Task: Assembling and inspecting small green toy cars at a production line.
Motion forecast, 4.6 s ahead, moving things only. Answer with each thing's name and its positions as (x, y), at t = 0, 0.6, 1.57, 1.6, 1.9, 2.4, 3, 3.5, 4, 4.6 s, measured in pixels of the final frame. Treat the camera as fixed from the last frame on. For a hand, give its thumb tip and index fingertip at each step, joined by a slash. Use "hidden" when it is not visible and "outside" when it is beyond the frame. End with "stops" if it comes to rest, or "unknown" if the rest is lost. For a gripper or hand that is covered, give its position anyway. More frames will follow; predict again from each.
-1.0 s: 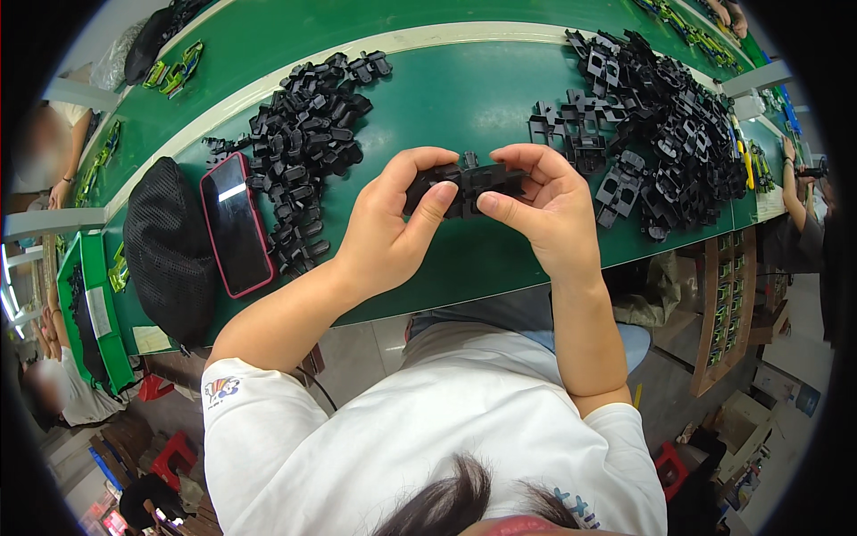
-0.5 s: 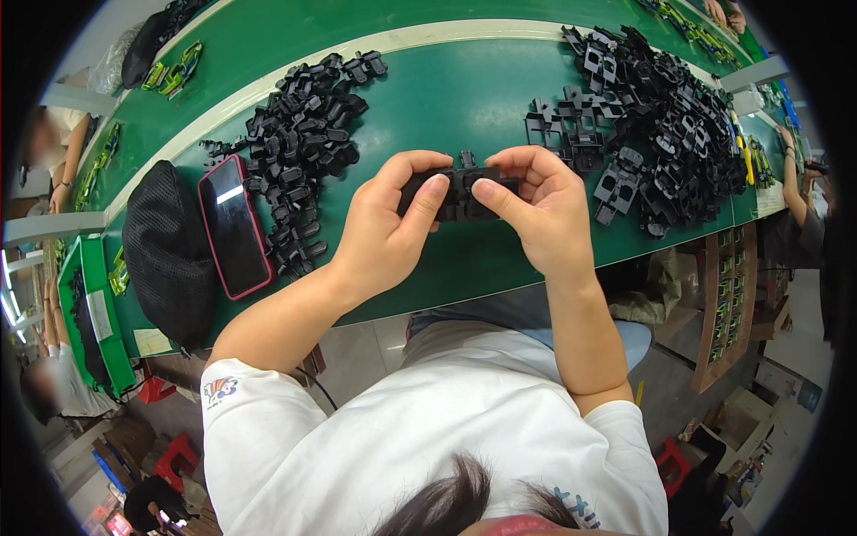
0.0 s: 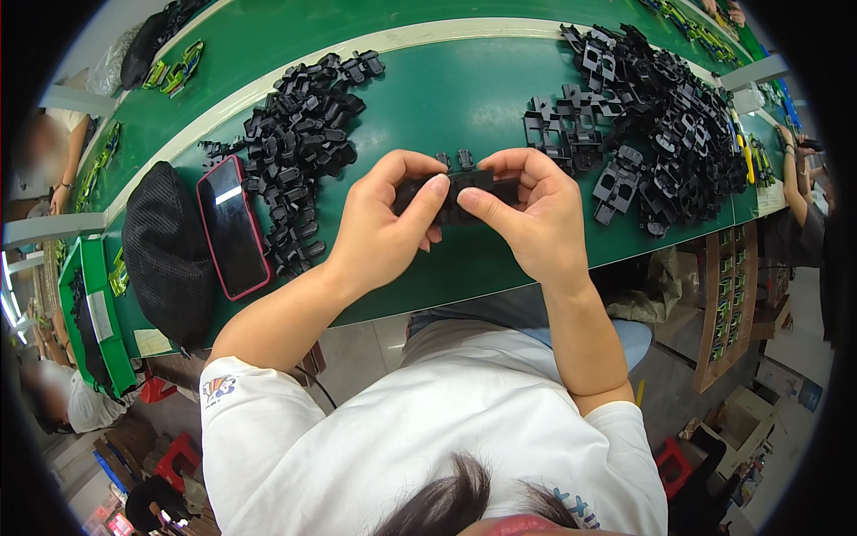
black toy car interior assembly: (457, 196) (458, 199) (460, 214) (460, 214) (455, 213) (468, 197) outside outside hidden hidden
small black twin-seat piece: (454, 159) (454, 159) (454, 159) (454, 159) (454, 159) (454, 159) (454, 159) (454, 159) (454, 159) (499, 220)
left hand: (439, 177)/(439, 170) (456, 211)/(451, 185) (460, 233)/(454, 194) (459, 233)/(455, 194) (460, 226)/(462, 174) (451, 233)/(459, 169) outside outside outside (425, 81)/(418, 41)
right hand: (466, 192)/(484, 168) (475, 207)/(475, 171) (463, 211)/(469, 206) (462, 211)/(469, 207) (471, 199)/(471, 184) (496, 200)/(491, 171) (470, 227)/(478, 196) (477, 235)/(488, 223) (469, 202)/(471, 170) (497, 234)/(502, 218)

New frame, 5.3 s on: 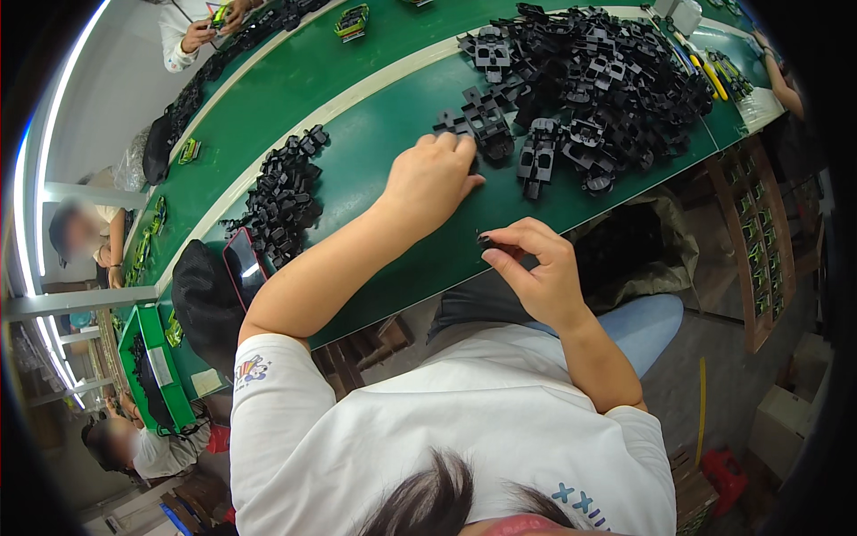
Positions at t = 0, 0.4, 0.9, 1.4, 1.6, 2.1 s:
small black twin-seat piece: (485, 241) (516, 190) (491, 189) (495, 202) (492, 201) (498, 206)
black toy car interior frame: (457, 137) (461, 170) (471, 193) (478, 202) (477, 200) (484, 206)
left hand: (470, 182)/(459, 144) (414, 161)/(436, 149) (436, 189)/(457, 174) (440, 199)/(458, 181) (438, 194)/(456, 176) (440, 195)/(463, 182)
right hand: (490, 255)/(486, 237) (522, 188)/(518, 178) (495, 193)/(501, 184) (496, 199)/(504, 179) (497, 207)/(500, 180) (503, 202)/(504, 181)

